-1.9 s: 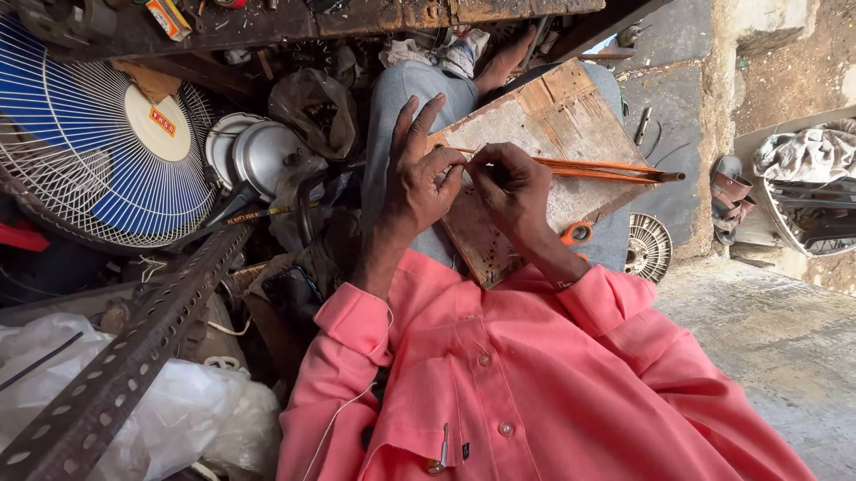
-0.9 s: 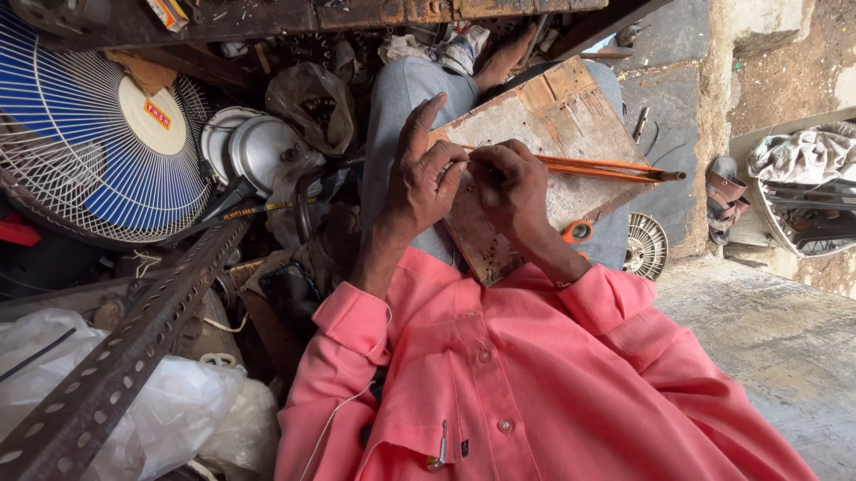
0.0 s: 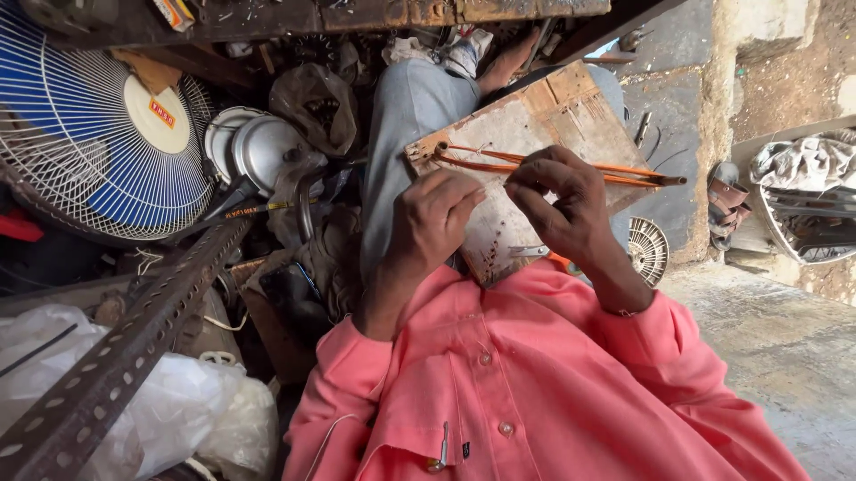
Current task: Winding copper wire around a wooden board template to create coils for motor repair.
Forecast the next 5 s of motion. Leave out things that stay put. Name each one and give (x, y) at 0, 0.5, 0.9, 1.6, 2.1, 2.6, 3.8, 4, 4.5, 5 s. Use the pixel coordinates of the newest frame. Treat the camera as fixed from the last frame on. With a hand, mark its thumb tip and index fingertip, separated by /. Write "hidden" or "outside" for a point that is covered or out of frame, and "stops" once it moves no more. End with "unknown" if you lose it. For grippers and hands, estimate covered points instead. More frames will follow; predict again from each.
white string: (334, 421) (329, 431) (367, 339) (315, 363) (364, 239) (486, 255) (434, 337) (436, 332) (436, 326) (431, 324)
left hand: (478, 191)/(475, 186) (464, 221)/(466, 213) (404, 200)/(387, 185) (331, 286)/(332, 279) (307, 274)/(297, 259) (490, 314)/(491, 293) (459, 193)/(461, 174) (449, 156)/(443, 164) (455, 154)/(444, 163) (470, 169)/(457, 169)
right hand: (513, 188)/(514, 182) (480, 223)/(472, 200) (529, 195)/(532, 193) (489, 211)/(479, 163) (651, 219)/(633, 224) (506, 231)/(479, 255) (516, 189)/(511, 188) (533, 138)/(535, 136) (478, 162)/(479, 148) (483, 160)/(475, 158)

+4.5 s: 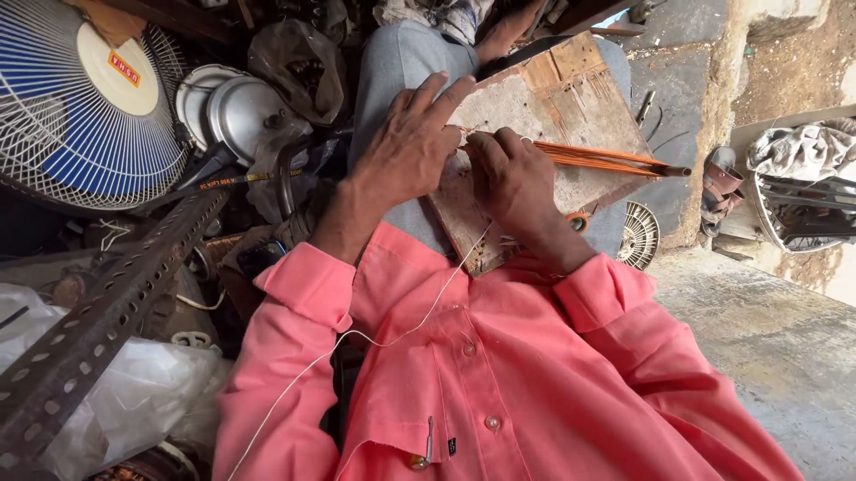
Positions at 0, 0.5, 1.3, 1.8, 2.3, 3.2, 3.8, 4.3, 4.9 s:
white string: (423, 323) (418, 321) (420, 322) (434, 277) (466, 242) (469, 243) (466, 238) stops
left hand: (448, 143)/(436, 152) (463, 160)/(449, 159) (441, 124)/(433, 131) (468, 140)/(467, 127) (447, 161)/(439, 149) (458, 155)/(459, 140) (465, 150)/(463, 140) (462, 144)/(452, 141) (476, 152)/(459, 143)
right hand: (472, 152)/(473, 138) (476, 150)/(469, 147) (472, 154)/(466, 141) (478, 161)/(480, 160) (470, 168)/(479, 160) (477, 164)/(479, 152) (476, 157)/(477, 143) stops

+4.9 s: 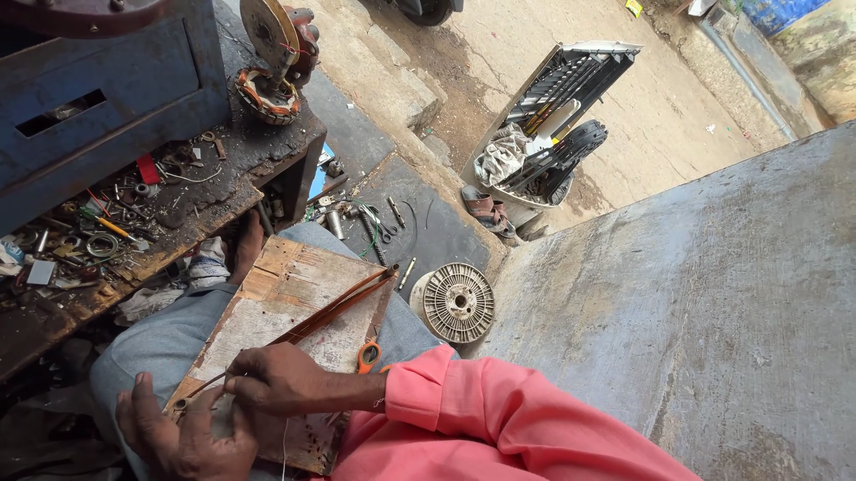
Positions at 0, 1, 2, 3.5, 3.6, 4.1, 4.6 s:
white string: (285, 445) (302, 453) (299, 452) outside outside outside outside
left hand: (234, 390)/(216, 397) (222, 385)/(215, 386) (222, 403)/(212, 408) (237, 408)/(230, 409) (230, 407)/(228, 399) (233, 396)/(225, 398) (234, 403)/(226, 402)
right hand: (233, 387)/(233, 378) (262, 404)/(254, 388) (247, 400)/(244, 389) (258, 401)/(246, 394) (258, 393)/(252, 388) (250, 390)/(249, 379) (256, 384)/(254, 379)

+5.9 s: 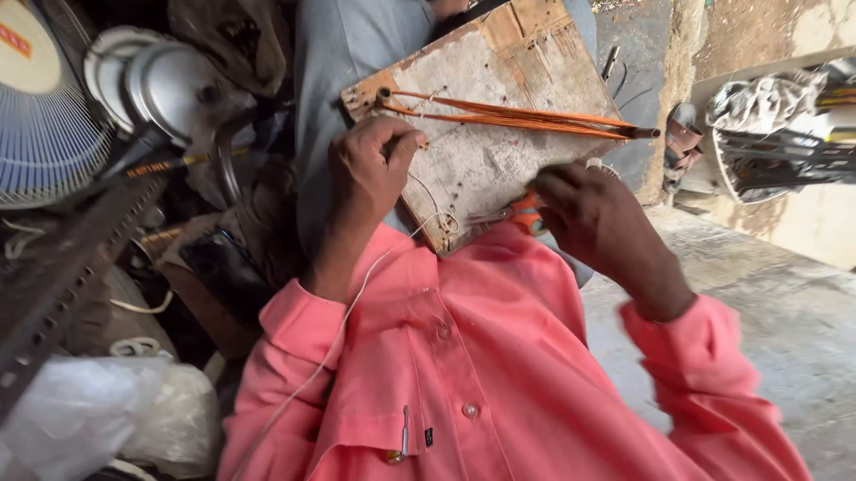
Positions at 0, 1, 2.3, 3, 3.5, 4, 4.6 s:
orange-handled scissors: (519, 212) (475, 156) (496, 202) (531, 257) stops
white string: (368, 274) (374, 272) (375, 284) (344, 254) stops
wooden winding board with pegs: (484, 120) (484, 120) (484, 120) (496, 126) (543, 95) (556, 97) (549, 100)
left hand: (422, 133)/(408, 136) (403, 144)/(393, 142) (403, 192)/(391, 191) (404, 91)/(397, 77) (464, 9)/(469, 11) outside (536, 20)/outside
right hand: (527, 212)/(521, 190) (480, 170)/(454, 149) (497, 224)/(462, 190) (590, 227)/(591, 202) (697, 136)/(716, 127) (631, 147)/(679, 116) (699, 120)/(697, 118)

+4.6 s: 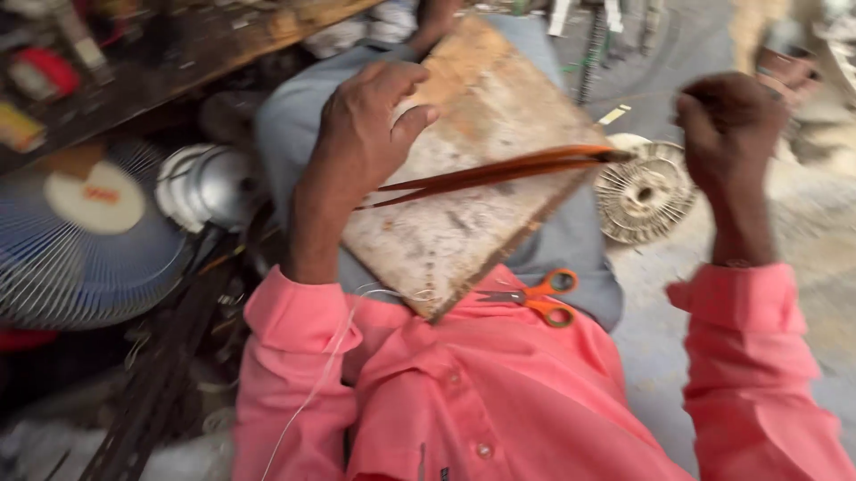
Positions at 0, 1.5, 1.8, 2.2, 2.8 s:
wooden winding board with pegs: (461, 171) (425, 180) (435, 176) (443, 173) (441, 166)
copper wire coil: (475, 175) (475, 175) (475, 175) (456, 178) (444, 186)
left hand: (420, 102)/(413, 79) (371, 233)/(374, 211) (384, 222)/(379, 196) (458, 219)/(458, 182) (572, 196)/(579, 160)
right hand: (692, 105)/(690, 104) (630, 167)/(645, 144) (631, 177)/(643, 161) (607, 182)/(607, 149) (611, 173)/(587, 148)

